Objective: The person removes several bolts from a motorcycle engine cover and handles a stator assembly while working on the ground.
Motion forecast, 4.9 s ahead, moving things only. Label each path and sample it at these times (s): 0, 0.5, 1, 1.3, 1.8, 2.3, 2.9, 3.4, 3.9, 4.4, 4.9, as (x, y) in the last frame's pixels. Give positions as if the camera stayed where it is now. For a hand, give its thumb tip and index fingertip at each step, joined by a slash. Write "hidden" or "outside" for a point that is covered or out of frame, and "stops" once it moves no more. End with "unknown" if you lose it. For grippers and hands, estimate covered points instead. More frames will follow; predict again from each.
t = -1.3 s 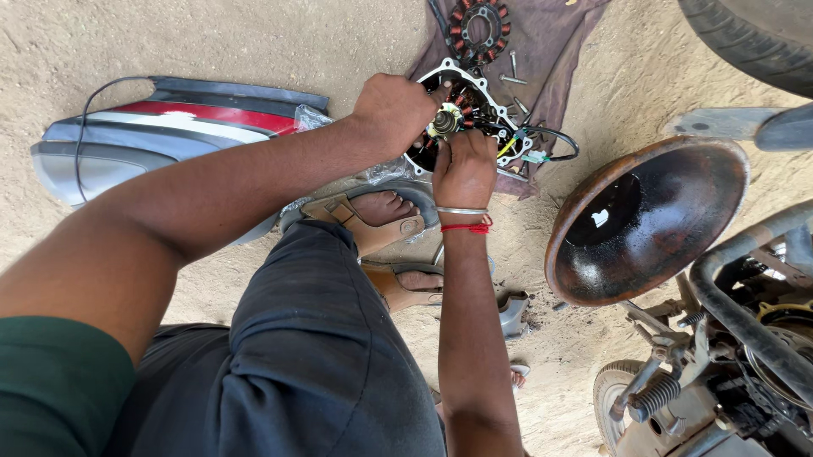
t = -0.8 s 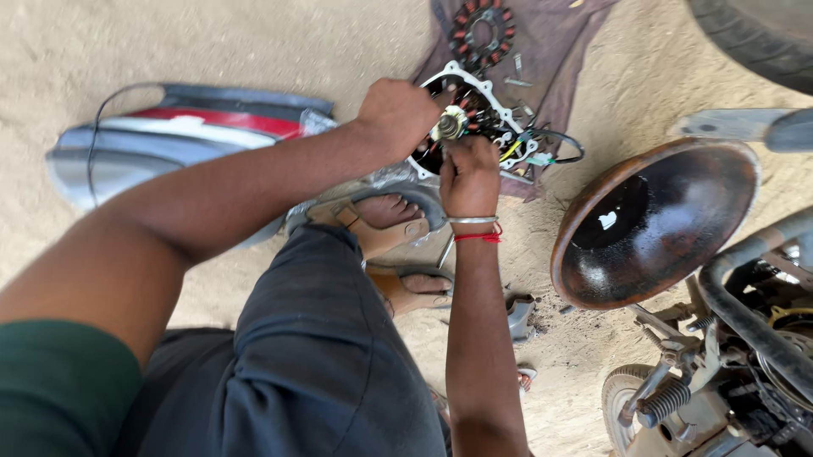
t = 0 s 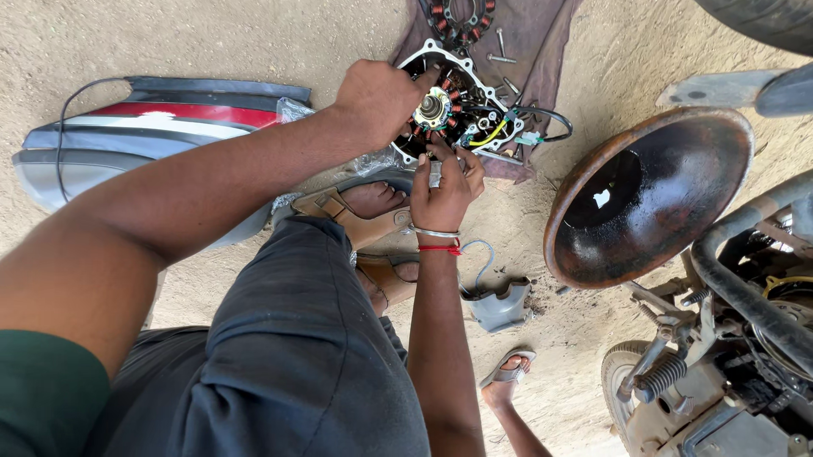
left hand: (402, 130)/(424, 65) (401, 132)/(423, 65) (401, 131)/(424, 64) (400, 129)/(423, 65) (400, 133)/(425, 64) (417, 122)/(419, 88) (417, 118)/(421, 103) (400, 122)/(404, 81) (400, 112)/(406, 83) (405, 107)/(404, 90) (404, 104)/(405, 85)
right hand: (421, 159)/(429, 146) (427, 136)/(436, 130) (427, 133)/(435, 131) (428, 135)/(432, 134) (426, 134)/(433, 129) (454, 194)/(460, 194) (466, 172)/(475, 165) (418, 158)/(425, 118) (413, 165)/(428, 126) (405, 142)/(427, 106) (404, 127)/(427, 99)

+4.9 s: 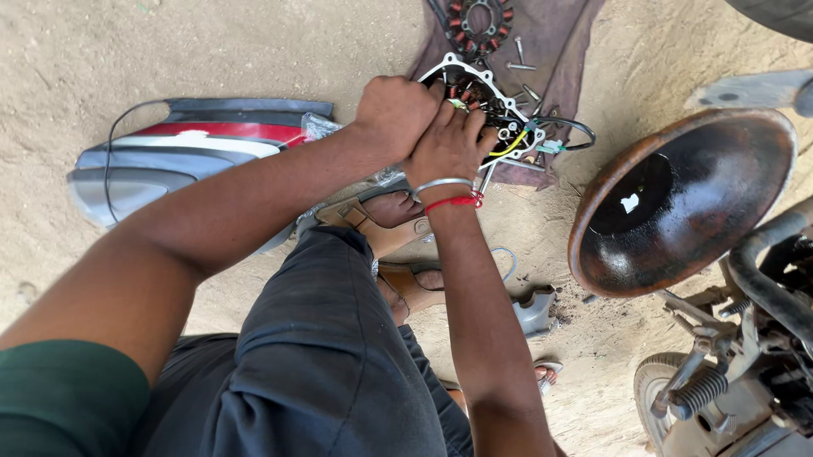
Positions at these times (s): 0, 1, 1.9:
left hand: (424, 115)/(425, 96) (434, 148)/(457, 86) (455, 141)/(448, 131)
right hand: (424, 137)/(447, 109) (464, 153)/(481, 139) (480, 161)/(485, 151)

